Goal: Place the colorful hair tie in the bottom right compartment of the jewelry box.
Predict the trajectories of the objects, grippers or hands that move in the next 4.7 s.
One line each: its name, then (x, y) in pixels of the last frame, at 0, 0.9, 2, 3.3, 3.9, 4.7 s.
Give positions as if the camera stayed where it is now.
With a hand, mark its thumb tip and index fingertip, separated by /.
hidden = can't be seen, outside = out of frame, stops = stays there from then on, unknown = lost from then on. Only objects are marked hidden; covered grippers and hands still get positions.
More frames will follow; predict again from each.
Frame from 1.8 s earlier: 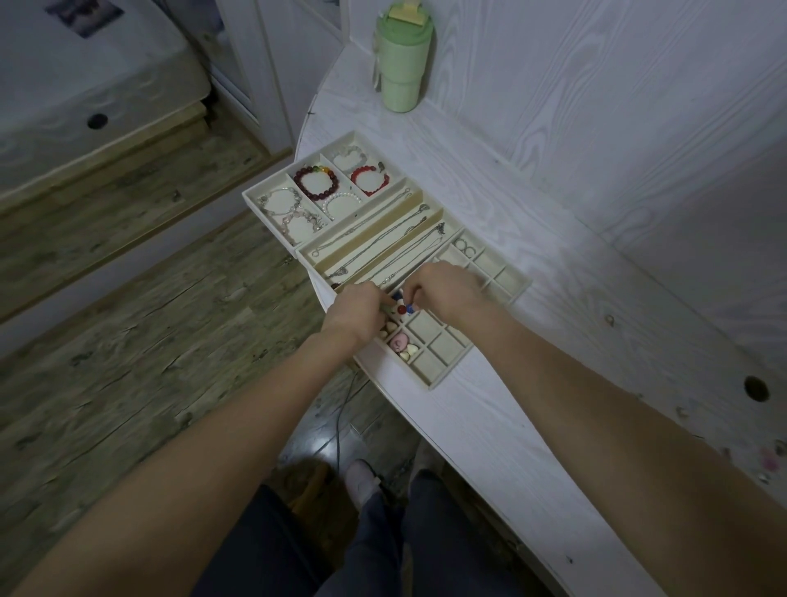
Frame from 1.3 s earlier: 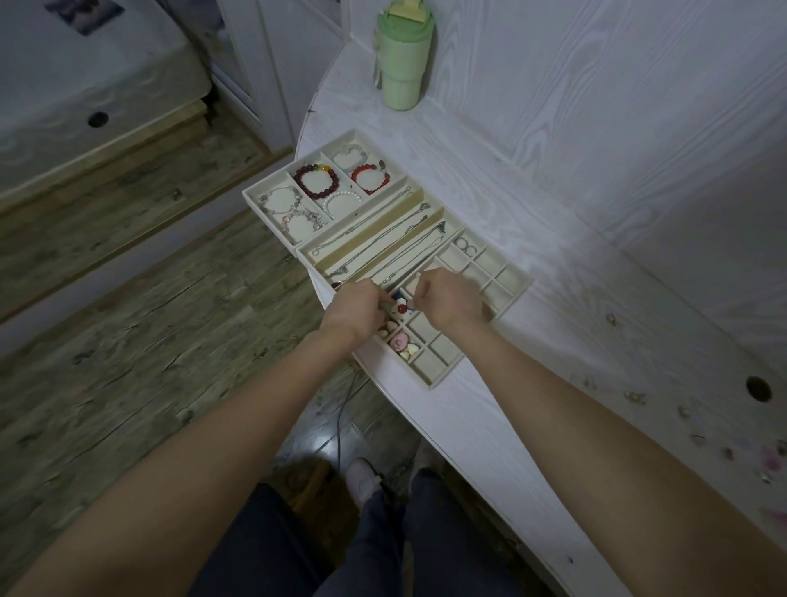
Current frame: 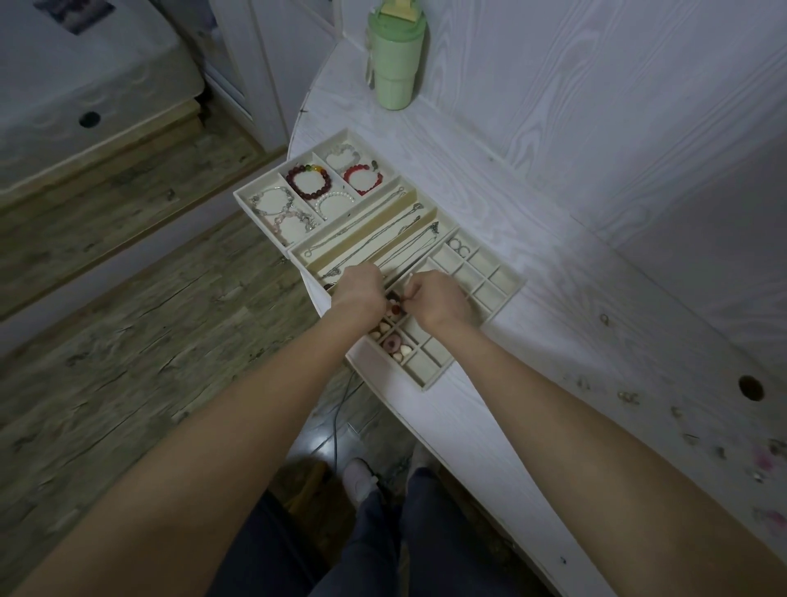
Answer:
left hand: (382, 301)/(375, 298) (367, 315)/(383, 305) (369, 306)/(374, 308) (378, 308)/(391, 297) (380, 308)/(373, 307) (376, 312)/(372, 314)

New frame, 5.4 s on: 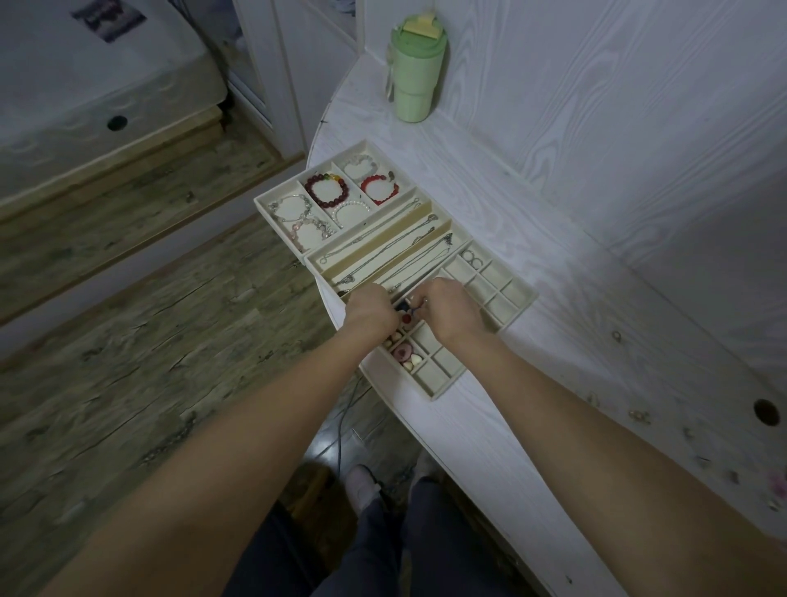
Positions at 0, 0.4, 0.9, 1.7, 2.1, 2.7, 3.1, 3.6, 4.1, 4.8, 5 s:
pale green earring: hidden hidden hidden hidden (412, 319) (428, 337) (427, 330) (428, 339) stops
left hand: (398, 314)/(388, 319) (381, 304)/(402, 300) (385, 312)/(393, 312) (391, 309)/(396, 300) (396, 315)/(419, 306) (399, 341)/(405, 341) (404, 324)/(405, 327) (421, 336)/(415, 331) (396, 343)/(413, 328) (402, 335)/(425, 325) (393, 335)/(423, 316)
right hand: (430, 313)/(419, 314) (420, 310)/(425, 308) (422, 308)/(422, 304) (418, 306)/(430, 316) (419, 305)/(410, 312) (441, 335)/(439, 328) (453, 326)/(449, 328) (440, 346)/(436, 338) (438, 340)/(439, 345) (447, 337)/(438, 333) (447, 336)/(442, 334)

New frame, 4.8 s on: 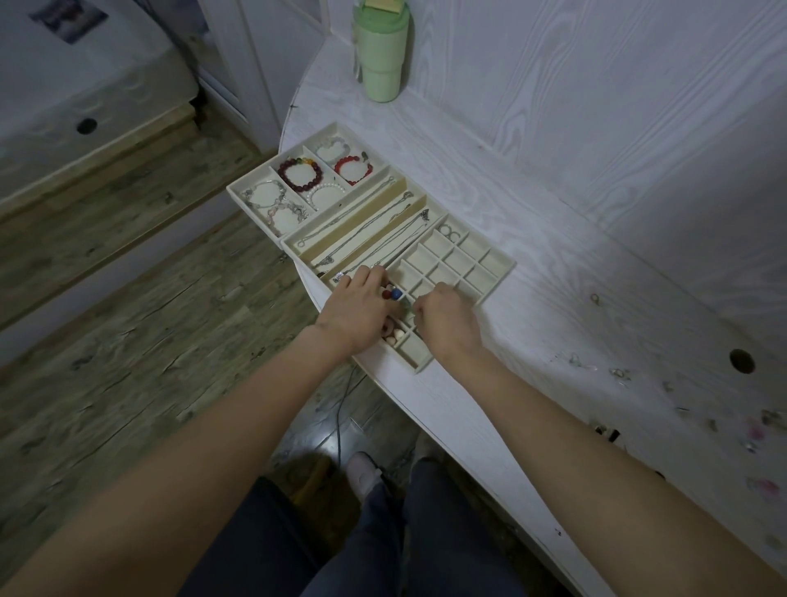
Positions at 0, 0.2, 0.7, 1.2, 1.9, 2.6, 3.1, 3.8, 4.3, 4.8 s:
left hand: (382, 309)/(405, 300) (374, 311)/(403, 290) (390, 304)/(401, 296) (389, 308)/(401, 298) (382, 309)/(398, 295) (387, 309)/(397, 299) (357, 295)/(377, 280) (379, 310)/(402, 296) (391, 310)/(396, 304) (398, 301)/(401, 285)
right hand: (428, 309)/(419, 307) (427, 309)/(423, 308) (433, 316)/(427, 317) (431, 319)/(423, 317) (432, 318)/(422, 309) (431, 314)/(423, 311) (404, 305)/(412, 312) (432, 304)/(416, 295) (424, 311)/(422, 316) (424, 305)/(426, 318)

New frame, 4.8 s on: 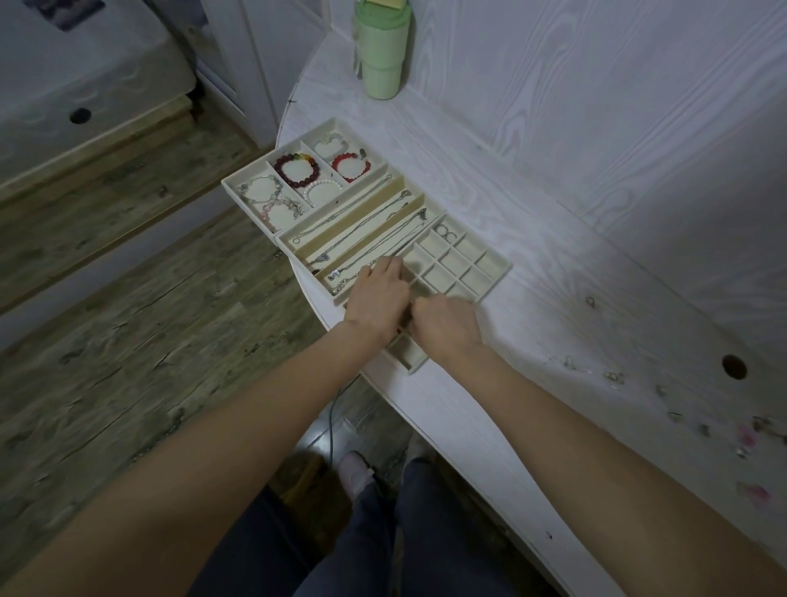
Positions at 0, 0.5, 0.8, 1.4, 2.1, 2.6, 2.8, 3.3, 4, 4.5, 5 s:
pale green earring: (402, 313) (402, 312) (401, 312) (402, 313) (404, 314) (406, 317) (427, 311) (436, 307) (411, 303) (407, 305) (407, 312)
left hand: (394, 301)/(397, 284) (380, 298)/(375, 286) (384, 306)/(393, 298) (382, 307)/(385, 300) (389, 309)/(398, 302) (386, 310)/(390, 301) (384, 311)/(398, 297) (397, 298)/(419, 292) (399, 297)/(405, 288) (387, 297)/(392, 289) (379, 300)/(391, 300)
right hand: (419, 305)/(421, 318) (427, 313)/(422, 316) (425, 311)/(418, 312) (425, 315)/(421, 316) (421, 317)/(413, 312) (416, 317)/(405, 312) (435, 298)/(426, 312) (428, 291)/(424, 288) (414, 296)/(401, 298) (425, 308)/(415, 299) (428, 306)/(416, 306)

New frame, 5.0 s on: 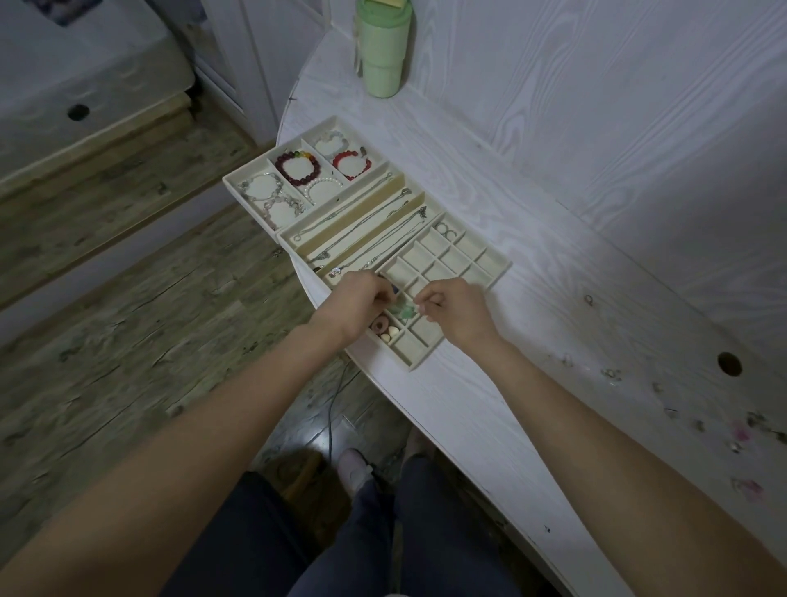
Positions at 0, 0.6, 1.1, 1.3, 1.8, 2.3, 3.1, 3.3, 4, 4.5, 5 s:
left hand: (379, 297)/(392, 297) (380, 291)/(384, 294) (379, 288)/(388, 294) (380, 289)/(392, 292) (385, 297)/(393, 294) (407, 309)/(410, 305) (399, 301)/(402, 294) (381, 302)/(400, 294) (380, 307)/(396, 297) (381, 305)/(402, 292) (388, 311)/(393, 301)
right hand: (428, 303)/(416, 303) (427, 307)/(419, 313) (429, 303)/(423, 316) (430, 307)/(415, 320) (427, 302)/(410, 298) (430, 302)/(419, 305) (427, 297)/(415, 298) (431, 307)/(413, 308) (429, 309)/(416, 303) (433, 312)/(426, 308) (422, 327)/(416, 308)

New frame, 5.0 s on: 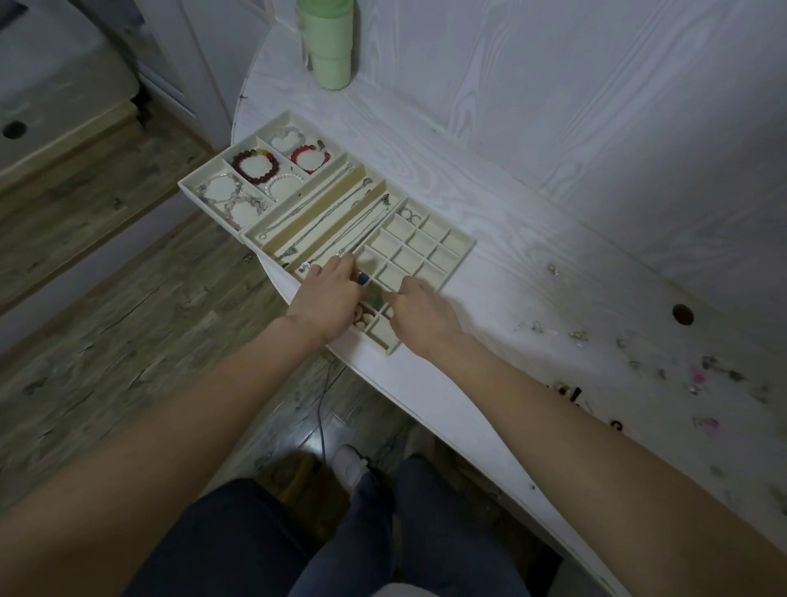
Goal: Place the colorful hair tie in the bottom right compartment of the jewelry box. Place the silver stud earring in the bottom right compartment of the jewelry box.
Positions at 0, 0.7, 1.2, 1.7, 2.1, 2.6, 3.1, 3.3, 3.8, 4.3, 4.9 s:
silver stud earring: (536, 327) hidden hidden (549, 338) (613, 297) (554, 312) (414, 314) (396, 326) (390, 326) (383, 334) hidden
left hand: (361, 298)/(365, 288) (489, 315)/(499, 298) (544, 332)/(546, 312) (546, 335)/(535, 331) (601, 299)/(607, 313) (544, 308)/(542, 317) (393, 321)/(394, 321) (375, 325)/(373, 326) (369, 325)/(371, 321) (334, 329)/(357, 320) (354, 334)/(394, 313)
right hand: (396, 310)/(389, 292) (554, 346)/(538, 329) (601, 334)/(593, 317) (602, 341)/(600, 343) (635, 321)/(640, 327) (549, 305)/(554, 311) (426, 315)/(423, 315) (411, 328)/(407, 326) (404, 326)/(399, 332) (404, 333)/(397, 346) (404, 327)/(388, 332)

